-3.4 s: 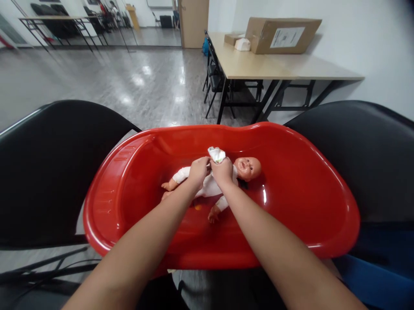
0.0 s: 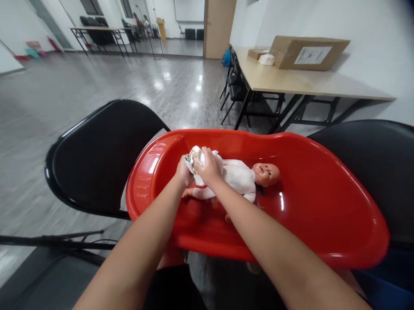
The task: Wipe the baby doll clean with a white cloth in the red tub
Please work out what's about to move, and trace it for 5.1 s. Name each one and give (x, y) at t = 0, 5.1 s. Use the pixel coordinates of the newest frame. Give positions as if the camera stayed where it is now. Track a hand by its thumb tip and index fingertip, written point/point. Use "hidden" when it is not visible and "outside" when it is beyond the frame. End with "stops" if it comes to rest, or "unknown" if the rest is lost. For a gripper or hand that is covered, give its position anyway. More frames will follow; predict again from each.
white patterned cloth: (197, 164) (193, 196)
left hand: (193, 151)/(200, 156) (215, 186)/(214, 179)
right hand: (196, 161)/(200, 149) (198, 198)/(185, 196)

